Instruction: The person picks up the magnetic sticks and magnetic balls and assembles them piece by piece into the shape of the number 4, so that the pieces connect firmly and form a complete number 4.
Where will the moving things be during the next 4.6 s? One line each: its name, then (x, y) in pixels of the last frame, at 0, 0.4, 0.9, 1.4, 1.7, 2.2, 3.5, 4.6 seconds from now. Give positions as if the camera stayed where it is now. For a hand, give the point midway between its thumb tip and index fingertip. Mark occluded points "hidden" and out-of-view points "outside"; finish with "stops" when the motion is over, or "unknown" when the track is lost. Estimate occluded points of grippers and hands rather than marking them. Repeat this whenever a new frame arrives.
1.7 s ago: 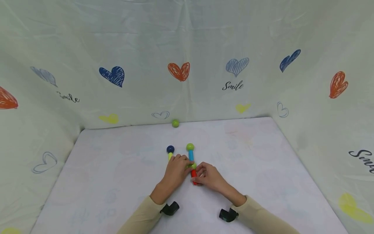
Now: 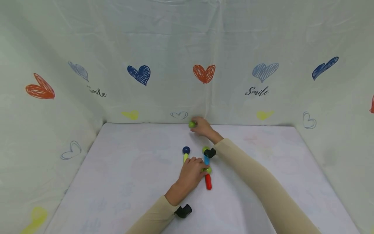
green magnetic ball: (192, 124) (192, 128) (205, 134) (220, 157) (222, 172) (220, 191) (212, 194) (210, 194)
right hand: (190, 125) (190, 129) (202, 134) (217, 158) (218, 173) (216, 192) (209, 196) (207, 197)

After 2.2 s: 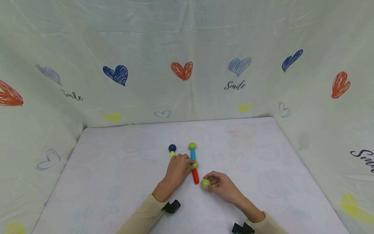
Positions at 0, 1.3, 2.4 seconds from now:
green magnetic ball: (206, 184) (198, 188) (197, 188)
right hand: (203, 185) (196, 191) (194, 191)

